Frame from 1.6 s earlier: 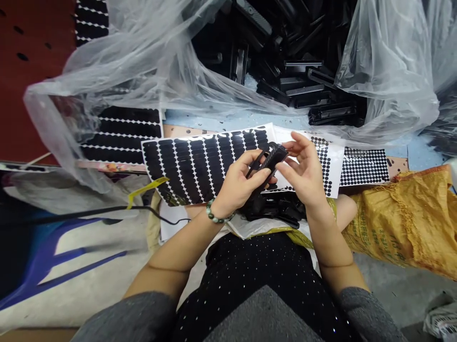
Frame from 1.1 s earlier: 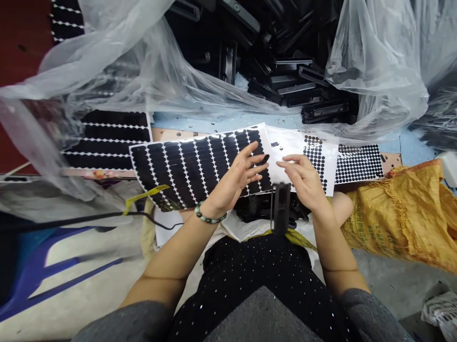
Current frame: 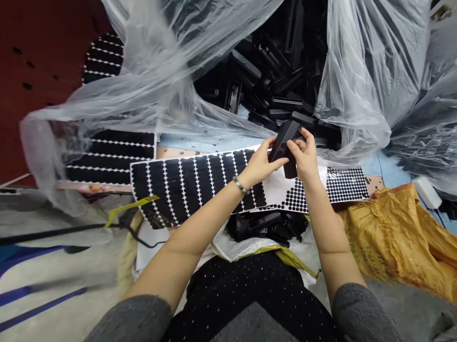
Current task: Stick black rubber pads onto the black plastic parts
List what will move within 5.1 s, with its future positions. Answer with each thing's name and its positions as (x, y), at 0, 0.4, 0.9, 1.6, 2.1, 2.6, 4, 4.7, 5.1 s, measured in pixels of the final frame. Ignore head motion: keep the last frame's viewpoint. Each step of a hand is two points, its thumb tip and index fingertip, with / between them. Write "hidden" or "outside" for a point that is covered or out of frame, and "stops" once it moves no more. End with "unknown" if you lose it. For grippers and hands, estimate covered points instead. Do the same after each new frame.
black plastic part: (283, 141) (269, 139) (268, 186) (260, 184) (260, 184) (260, 188) hidden hidden hidden
black plastic part: (289, 157) (282, 156) (277, 155) (277, 155) (277, 155) (277, 155) (290, 144) (268, 174) (260, 175)
left hand: (285, 160)/(280, 140) (277, 146)/(274, 146) (265, 191)/(271, 175) (261, 187)/(266, 172) (261, 188)/(266, 172) (265, 187)/(266, 171) (283, 154)/(284, 147) (273, 190)/(270, 174) (262, 187)/(260, 170)
right hand: (286, 140)/(295, 126) (278, 162)/(299, 132) (275, 188)/(276, 154) (269, 177)/(272, 183) (268, 177)/(272, 183) (270, 180)/(278, 165) (292, 188)/(290, 189) (272, 179)/(272, 182) (263, 175)/(273, 175)

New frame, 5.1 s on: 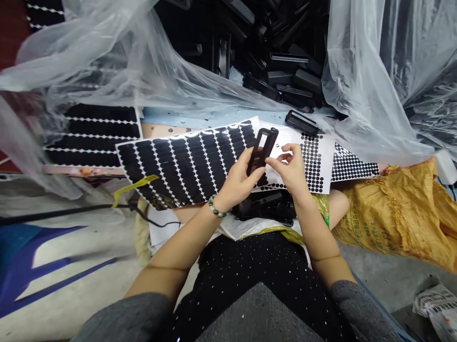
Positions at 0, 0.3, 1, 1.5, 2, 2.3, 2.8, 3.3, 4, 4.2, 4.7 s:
black plastic part: (262, 152) (235, 125) (250, 126) (235, 116) (191, 86) (196, 113) (232, 138) (258, 155) (260, 173) stops
sheet of oblong black rubber pads: (189, 165) (189, 165) (196, 167) (190, 179) (189, 172) (184, 184) (202, 184) (191, 167) stops
left hand: (264, 165)/(261, 147) (237, 135)/(236, 124) (245, 134)/(248, 130) (233, 128)/(228, 127) (194, 120)/(201, 108) (195, 145)/(192, 142) (230, 142)/(226, 139) (260, 158)/(257, 152) (260, 179)/(264, 166) (260, 180)/(264, 165) (262, 183)/(264, 168)
right hand: (265, 152)/(277, 152) (258, 147)/(270, 138) (258, 162)/(264, 151) (252, 167)/(260, 149) (231, 162)/(241, 142) (236, 167)/(242, 138) (250, 146)/(256, 133) (269, 162)/(273, 155) (273, 165)/(275, 168) (270, 166)/(273, 170) (274, 165)/(280, 148)

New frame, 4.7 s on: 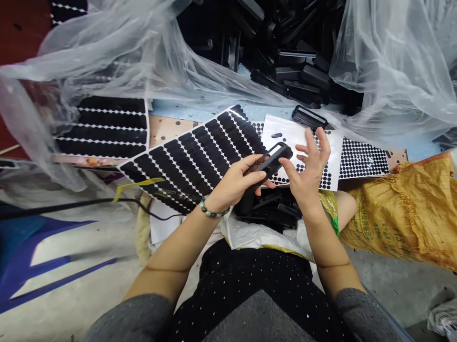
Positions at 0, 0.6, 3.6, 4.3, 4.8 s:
black plastic part: (268, 165) (283, 193) hidden hidden hidden
pale yellow sack of backing paper: (155, 223) (155, 223) (134, 220) (80, 227) (105, 217)
left hand: (271, 174)/(272, 160) (244, 229)/(252, 211) (123, 240)/(133, 236) unknown
right hand: (283, 155)/(289, 139) (287, 182)/(286, 174) (193, 218)/(200, 218) (166, 206)/(172, 207) (175, 220)/(176, 214)

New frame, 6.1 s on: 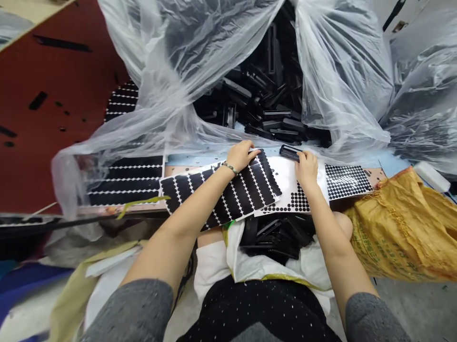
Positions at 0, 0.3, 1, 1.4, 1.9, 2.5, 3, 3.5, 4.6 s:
black plastic part: (291, 153) (284, 150) (257, 182) (258, 185) (260, 186) (255, 177) (253, 189) (253, 192) (260, 237)
left hand: (256, 151)/(255, 148) (278, 164)/(282, 149) (259, 177)/(260, 175) (260, 184)/(261, 181) (260, 186)/(261, 183) (257, 176)/(256, 172) (265, 191)/(253, 178) (267, 194)/(253, 181) (278, 145)/(286, 135)
right hand: (295, 162)/(291, 157) (287, 163)/(278, 158) (293, 188)/(291, 189) (283, 184)/(286, 184) (263, 187)/(263, 190) (273, 186)/(274, 190) (273, 181)/(277, 189) (273, 184)/(274, 190) (291, 197)/(288, 187)

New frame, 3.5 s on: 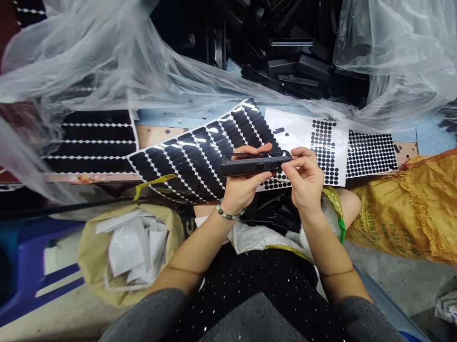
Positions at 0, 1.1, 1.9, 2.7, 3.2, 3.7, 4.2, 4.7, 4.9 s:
black plastic part: (256, 164) (262, 211) stops
black plastic part: hidden hidden (304, 87) (271, 142) (272, 148) (265, 148) (275, 156) (277, 159) (278, 159)
black plastic part: hidden hidden (307, 108) (296, 117) stops
left hand: (273, 175)/(255, 155) (292, 103)/(305, 87) (304, 104)/(294, 100) (288, 162)/(276, 145) (281, 166)/(274, 148) (267, 148)/(267, 141) (274, 162)/(279, 148) stops
right hand: (282, 161)/(283, 168) (303, 177)/(300, 164) (323, 137)/(317, 138) (283, 149)/(286, 152) (275, 153)/(285, 153) (282, 151)/(285, 156) (288, 146)/(290, 153) (290, 146)/(291, 148) (288, 148)/(299, 123)

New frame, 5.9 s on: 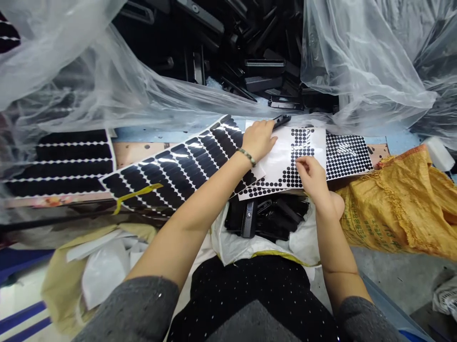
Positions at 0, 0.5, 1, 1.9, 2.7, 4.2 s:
black plastic part: (276, 123) (262, 150) (260, 156) (249, 162) (254, 165) hidden
left hand: (273, 138)/(277, 129) (262, 152)/(263, 148) (259, 164)/(260, 156) (247, 162)/(251, 157) (258, 165)/(255, 162) (261, 165)/(258, 156)
right hand: (293, 164)/(289, 165) (283, 161)/(288, 161) (261, 160)/(265, 165) (260, 148)/(265, 154) (262, 152)/(271, 130) (283, 170)/(287, 172)

